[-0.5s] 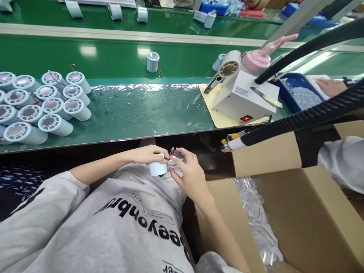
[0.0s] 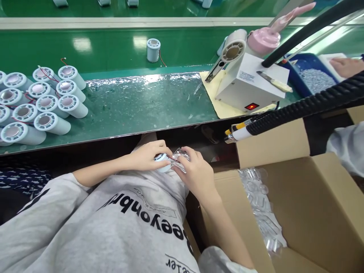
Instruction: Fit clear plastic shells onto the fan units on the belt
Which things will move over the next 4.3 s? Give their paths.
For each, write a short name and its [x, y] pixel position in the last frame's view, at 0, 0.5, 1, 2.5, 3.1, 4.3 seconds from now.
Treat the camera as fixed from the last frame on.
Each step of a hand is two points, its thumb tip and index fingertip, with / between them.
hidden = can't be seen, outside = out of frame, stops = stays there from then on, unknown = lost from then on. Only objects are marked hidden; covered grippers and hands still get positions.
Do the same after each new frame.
light blue fan unit: [163, 162] [170, 162] [173, 162] [175, 168] [176, 166] [136, 48]
clear plastic shell: [179, 160] [183, 165] [184, 165] [182, 170] [182, 167] [137, 50]
left hand: [170, 162]/[172, 160] [169, 176]/[179, 156] [171, 172]/[183, 151] [168, 180]/[186, 161] [167, 182]/[186, 156] [143, 63]/[137, 47]
right hand: [175, 164]/[175, 160] [182, 158]/[182, 169] [177, 176]/[179, 162] [187, 153]/[171, 170] [183, 178]/[182, 156] unknown

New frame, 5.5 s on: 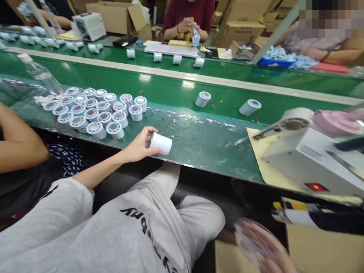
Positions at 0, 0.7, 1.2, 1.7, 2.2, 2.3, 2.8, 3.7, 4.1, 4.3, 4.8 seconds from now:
light blue fan unit: [161, 143] [192, 195] [202, 201] [206, 203] [208, 210] [208, 210] [207, 211] [206, 207] [211, 207] [234, 206] [264, 222]
clear plastic shell: [253, 241] [212, 213] [212, 213] [215, 216] [213, 217] [212, 217] [210, 217] [209, 212] [213, 212] [234, 210] [260, 223]
left hand: [163, 151]/[158, 135] [205, 184]/[193, 192] [199, 215]/[207, 195] [200, 212]/[212, 194] [195, 222]/[220, 205] [195, 222]/[219, 205] [193, 221]/[217, 206] [195, 217]/[212, 200] [196, 216]/[219, 196] [224, 211]/[239, 195] [242, 219]/[260, 210]
right hand: [250, 239]/[241, 219] [204, 212]/[203, 199] [203, 207]/[203, 214] [200, 216]/[203, 206] [207, 225]/[213, 209] [209, 225]/[213, 208] [218, 217]/[212, 208] [216, 223]/[207, 202] [202, 222]/[219, 210] [221, 216]/[240, 214] [244, 225]/[255, 213]

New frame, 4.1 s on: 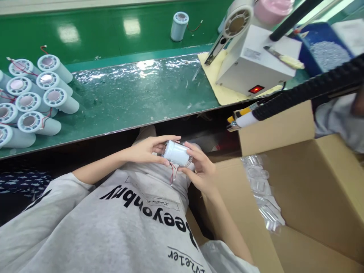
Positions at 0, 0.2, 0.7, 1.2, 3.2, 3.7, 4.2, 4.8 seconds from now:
light blue fan unit: [177, 153] [196, 140] [218, 140] [198, 159] [173, 12] [153, 19] stops
light blue fan unit: hidden hidden hidden hidden hidden [69, 122] [113, 135] [167, 149]
clear plastic shell: [182, 155] [198, 143] [217, 142] [200, 161] [168, 17] [152, 22] stops
clear plastic shell: hidden hidden hidden hidden hidden hidden [205, 163] [184, 155]
left hand: [169, 167]/[184, 139] [192, 149]/[201, 129] [206, 146]/[219, 132] [182, 170]/[208, 146] [181, 19]/[148, 11] [76, 93]/[53, 103] [111, 123]/[117, 125] [174, 160]/[176, 142]
right hand: [177, 168]/[186, 151] [192, 153]/[205, 143] [210, 150]/[216, 136] [199, 170]/[198, 151] [245, 164]/[245, 166] unknown

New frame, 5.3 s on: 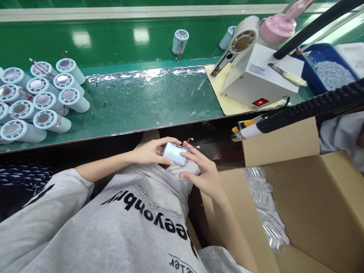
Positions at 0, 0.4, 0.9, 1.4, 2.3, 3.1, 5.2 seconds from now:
light blue fan unit: [175, 154] [176, 161] [178, 163] [179, 165] [218, 142] [206, 161] [176, 41]
light blue fan unit: hidden hidden hidden [83, 115] [83, 115] [83, 115] [109, 131]
clear plastic shell: [188, 160] [187, 165] [186, 165] [185, 167] [220, 146] [210, 164] [175, 44]
left hand: [174, 166]/[183, 146] [169, 175]/[185, 149] [170, 176]/[188, 152] [170, 177]/[188, 156] [219, 149]/[227, 135] [198, 172]/[217, 152] [107, 128]/[114, 125]
right hand: [177, 170]/[179, 156] [180, 174]/[184, 158] [188, 169]/[186, 156] [193, 157]/[180, 162] [226, 139]/[211, 144] [214, 175]/[212, 154] unknown

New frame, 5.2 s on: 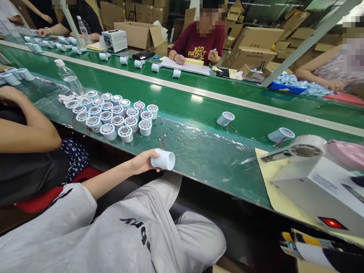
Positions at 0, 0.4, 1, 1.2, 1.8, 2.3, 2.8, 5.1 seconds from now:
light blue fan unit: [163, 159] [191, 198] [207, 217] [209, 222] [215, 226] [216, 236] [217, 239] hidden
clear plastic shell: hidden outside [220, 236] [225, 242] [228, 245] [224, 248] [223, 248] hidden
left hand: [162, 156]/[164, 155] [201, 190]/[195, 198] [208, 235]/[213, 219] [202, 239]/[212, 221] [205, 233]/[219, 217] [198, 246]/[228, 232] [199, 243]/[227, 233] unknown

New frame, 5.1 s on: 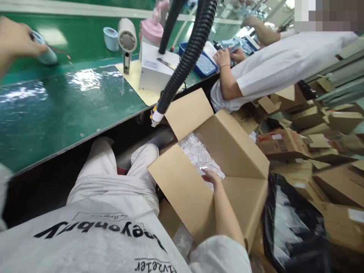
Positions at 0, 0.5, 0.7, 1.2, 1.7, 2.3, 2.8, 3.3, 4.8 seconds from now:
light blue fan unit: hidden outside outside [2, 149] [59, 117] [68, 148] [108, 165] [115, 168] [118, 174]
light blue fan unit: outside outside outside outside [76, 108] stops
clear plastic shell: hidden hidden hidden [127, 167] [111, 162] [121, 159] [128, 164] [128, 165] [127, 173]

